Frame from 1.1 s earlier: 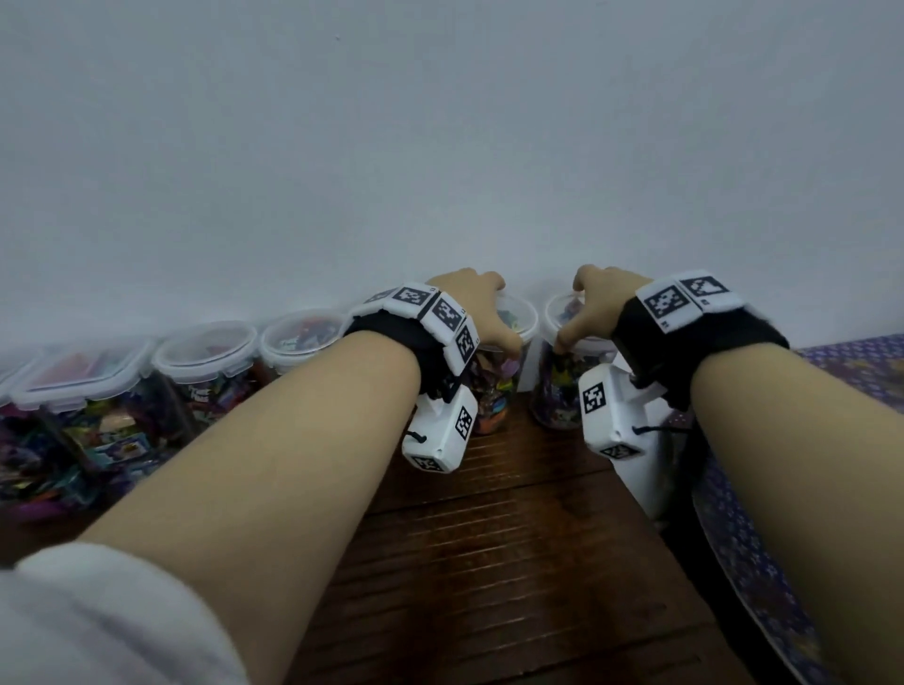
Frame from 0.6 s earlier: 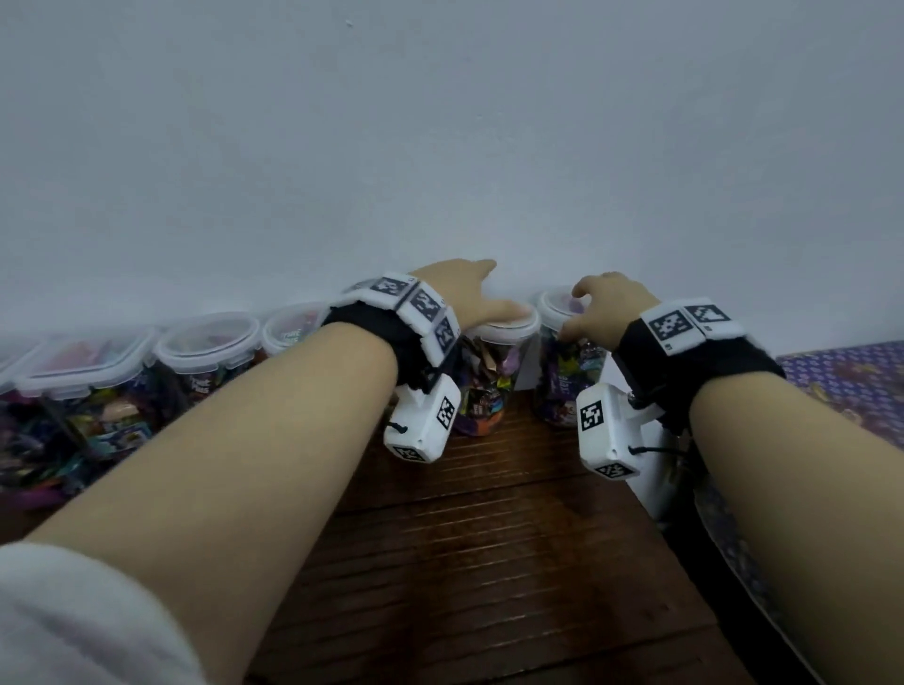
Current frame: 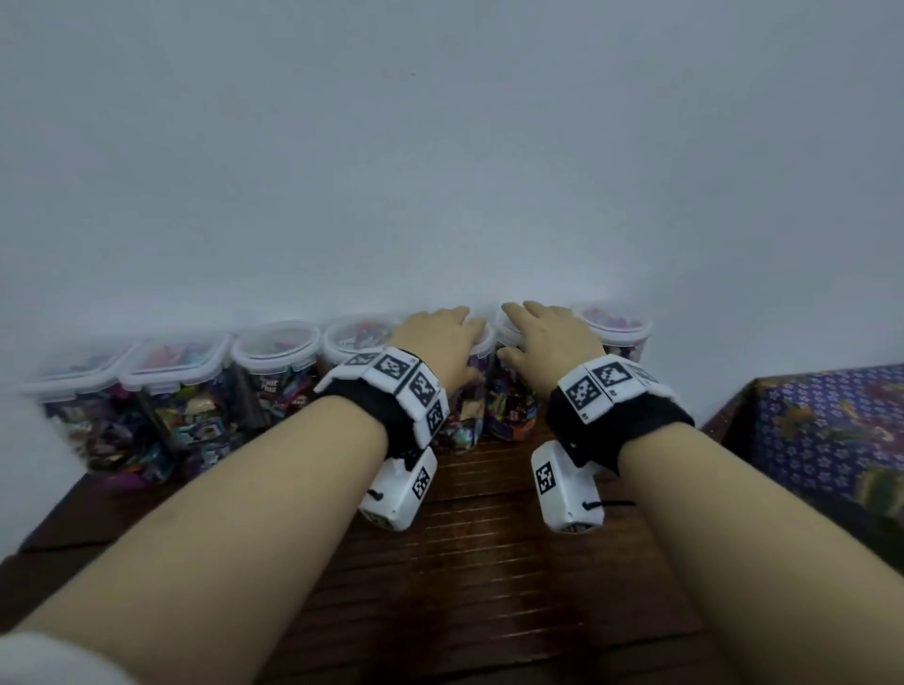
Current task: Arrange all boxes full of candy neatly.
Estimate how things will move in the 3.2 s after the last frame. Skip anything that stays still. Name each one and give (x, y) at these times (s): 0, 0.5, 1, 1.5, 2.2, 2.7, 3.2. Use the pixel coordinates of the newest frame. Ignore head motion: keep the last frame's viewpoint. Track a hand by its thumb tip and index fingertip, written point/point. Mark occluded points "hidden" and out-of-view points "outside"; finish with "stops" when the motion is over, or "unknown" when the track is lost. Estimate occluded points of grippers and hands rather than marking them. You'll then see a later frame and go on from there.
left hand: (481, 363)/(487, 309) (447, 360)/(473, 312) (292, 384)/(283, 317) (260, 372)/(280, 331) (195, 398)/(171, 338) (161, 387)/(173, 336) (202, 395)/(183, 339)
right hand: (500, 345)/(503, 305) (514, 350)/(494, 321) (431, 366)/(430, 326) (349, 362)/(331, 330) (283, 375)/(263, 330) (276, 375)/(240, 338) (527, 325)/(588, 278)

